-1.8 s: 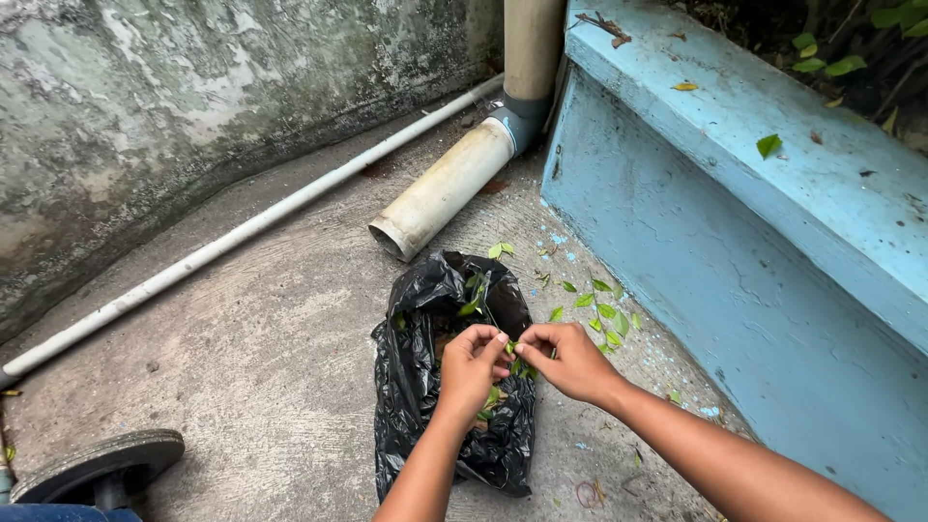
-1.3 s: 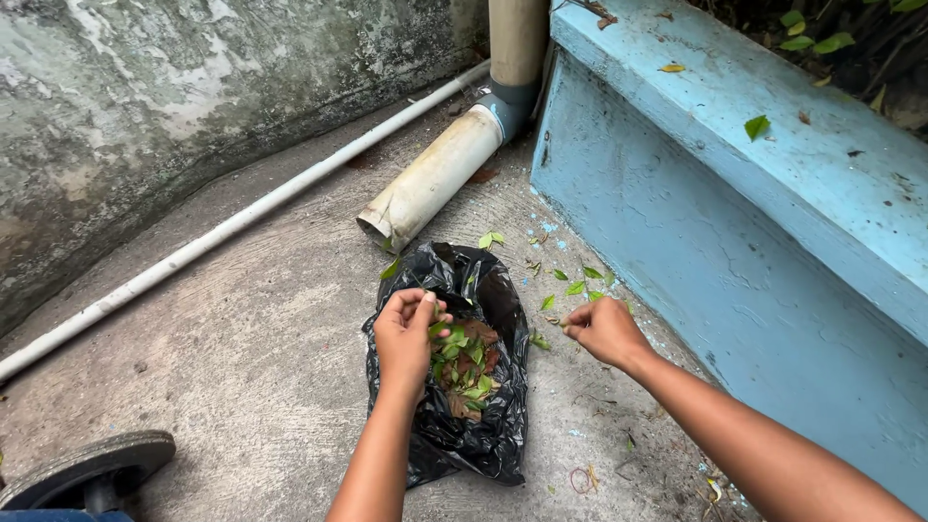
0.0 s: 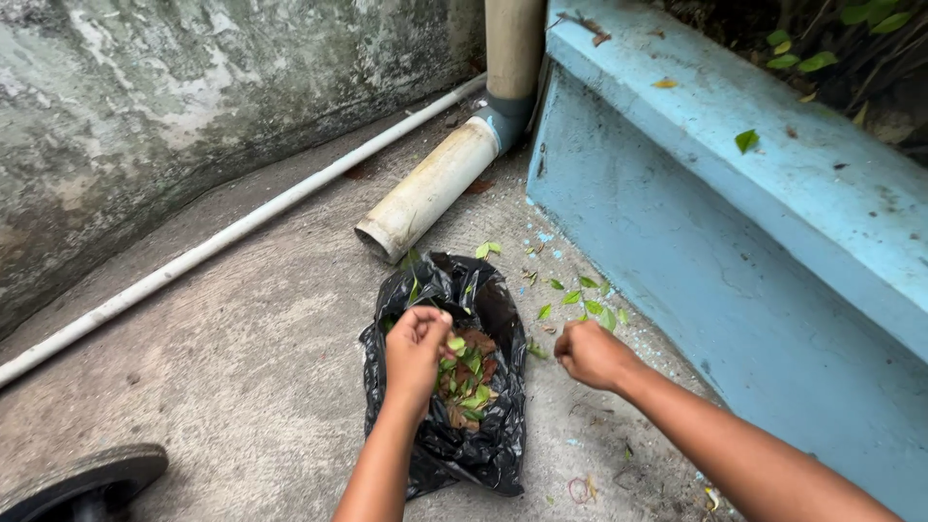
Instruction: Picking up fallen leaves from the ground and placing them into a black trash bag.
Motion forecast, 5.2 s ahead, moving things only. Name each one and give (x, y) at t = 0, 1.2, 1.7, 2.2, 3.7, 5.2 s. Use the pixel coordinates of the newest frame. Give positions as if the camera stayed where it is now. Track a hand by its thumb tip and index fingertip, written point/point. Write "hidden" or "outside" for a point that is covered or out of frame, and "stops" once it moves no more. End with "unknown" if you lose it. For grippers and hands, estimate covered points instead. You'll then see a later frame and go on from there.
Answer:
thin twig with a few green leaves: (438, 302) (454, 312) (469, 323) (482, 317) (461, 317) (455, 338)
left hand: (445, 316)/(445, 319) (466, 343)/(469, 347) (492, 366)/(493, 374) (498, 344)/(499, 353) (457, 339)/(461, 348) (454, 332)/(456, 328)
right hand: (560, 357)/(552, 361) (534, 368)/(524, 362) (494, 340)/(488, 339) (496, 340)/(492, 340) (499, 341)/(501, 339) (471, 374)/(470, 369)

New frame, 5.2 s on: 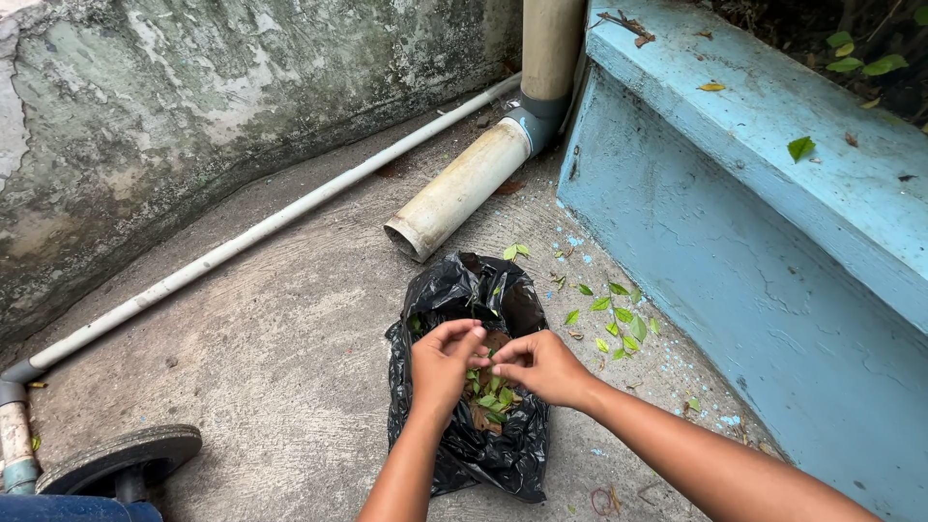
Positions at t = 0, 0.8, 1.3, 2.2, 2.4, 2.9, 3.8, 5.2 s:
thin twig with a few green leaves: (480, 338) (472, 335) (473, 331) (496, 332) (506, 342) (497, 341) (510, 370) hidden
left hand: (480, 332)/(482, 328) (465, 324)/(465, 323) (483, 335)/(486, 335) (496, 350)/(497, 373) (494, 355)/(494, 376) (496, 353)/(491, 381) (506, 366)/(495, 374) (471, 341)/(475, 356)
right hand: (495, 375)/(494, 370) (536, 389)/(533, 385) (503, 355)/(503, 360) (528, 371)/(520, 371) (510, 363)/(490, 360) (507, 348)/(506, 351) (515, 371)/(524, 368) (563, 310)/(564, 325)

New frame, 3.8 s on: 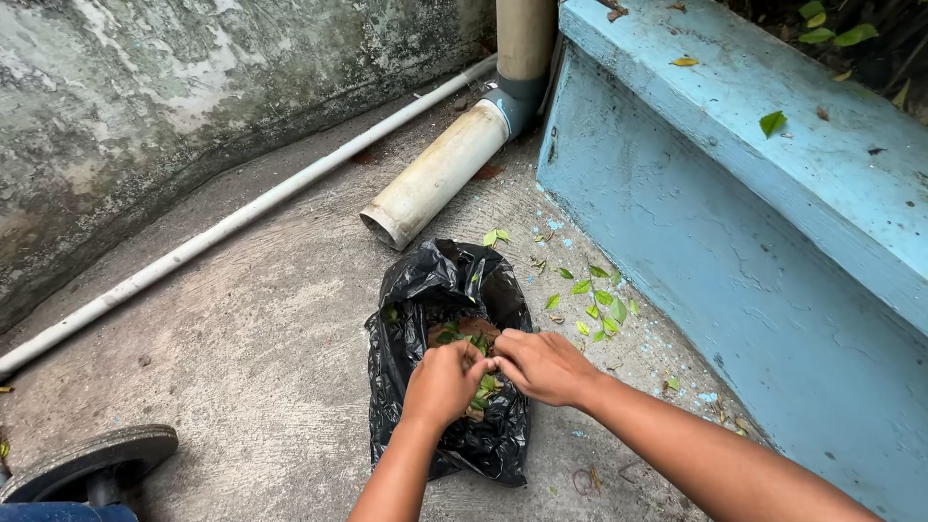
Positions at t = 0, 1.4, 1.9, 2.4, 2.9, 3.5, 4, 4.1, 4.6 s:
leafy sprig with bright green leaves: (597, 300) (597, 300) (597, 300) (589, 289) (567, 322) (580, 332) (472, 327) (478, 327) (519, 319)
left hand: (488, 356)/(478, 364) (453, 331)/(457, 346) (493, 378)/(452, 330) (536, 442)/(520, 422) (549, 388)/(547, 377) (586, 358)/(592, 357) (504, 333)/(524, 334) (479, 328)/(499, 327) (530, 356)/(526, 346)
right hand: (498, 360)/(507, 356) (548, 296)/(549, 311) (565, 323)/(557, 312) (589, 308)/(593, 311) (581, 326)/(580, 331) (603, 358)/(609, 354) (625, 354)/(613, 345) (603, 356)/(594, 353) (555, 370)/(553, 367)

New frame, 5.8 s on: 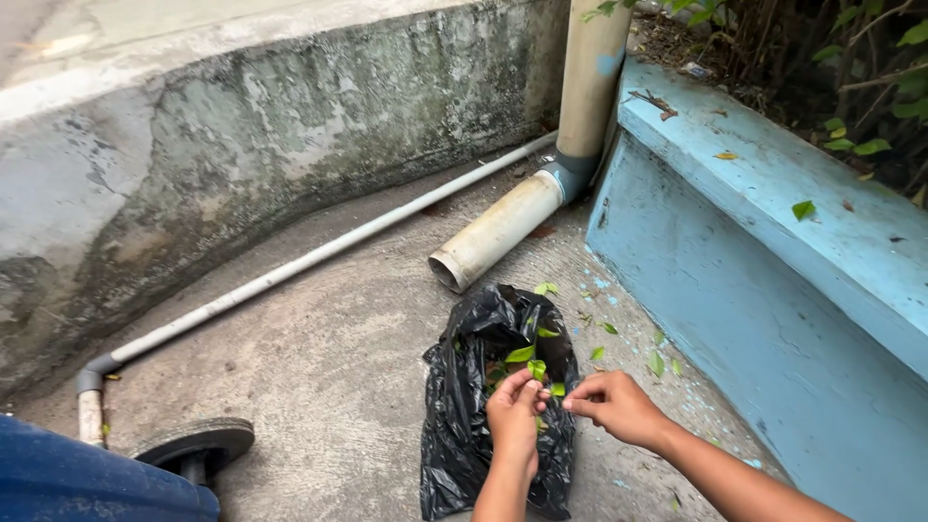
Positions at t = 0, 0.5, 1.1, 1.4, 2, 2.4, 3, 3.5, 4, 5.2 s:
leafy sprig with bright green leaves: (536, 362) (548, 365) (538, 380) (540, 370) (544, 372) (536, 376) (557, 414) (536, 396) (544, 397) (536, 397)
left hand: (536, 383)/(536, 372) (541, 389)/(538, 380) (536, 401)/(534, 383) (536, 397)/(541, 384) (544, 391)/(548, 398) (540, 393)/(542, 397) (552, 408)/(554, 414) (542, 404)/(538, 397) (546, 406)/(545, 408) (532, 394)/(533, 393)
right hand: (567, 407)/(572, 409) (607, 425)/(608, 423) (568, 397)/(565, 392) (561, 391)/(558, 375) (568, 397)/(574, 400) (560, 385)/(555, 360) (585, 374)/(585, 383) (563, 396)/(547, 345) (560, 389)/(564, 389) (563, 358)/(555, 372)

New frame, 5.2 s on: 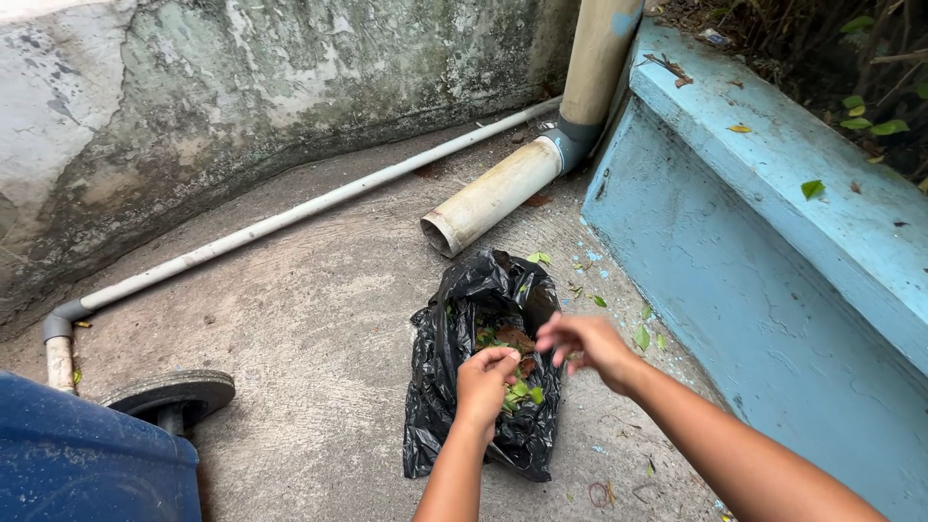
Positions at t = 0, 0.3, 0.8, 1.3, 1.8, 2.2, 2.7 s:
leafy sprig with bright green leaves: (522, 360) (523, 368) (507, 348) (531, 352) (528, 354) (533, 357) (535, 369)
left hand: (518, 357)/(520, 356) (504, 346)/(507, 345) (496, 342)/(498, 339) (524, 348)/(528, 350) (525, 351)/(526, 356) (537, 367)/(537, 374) (533, 374)/(529, 382)
right hand: (553, 322)/(543, 336) (533, 371)/(531, 376) (570, 377)/(565, 379) (534, 359)/(544, 370) (602, 372)/(606, 375) (537, 353)/(530, 353) (556, 358)/(555, 360)

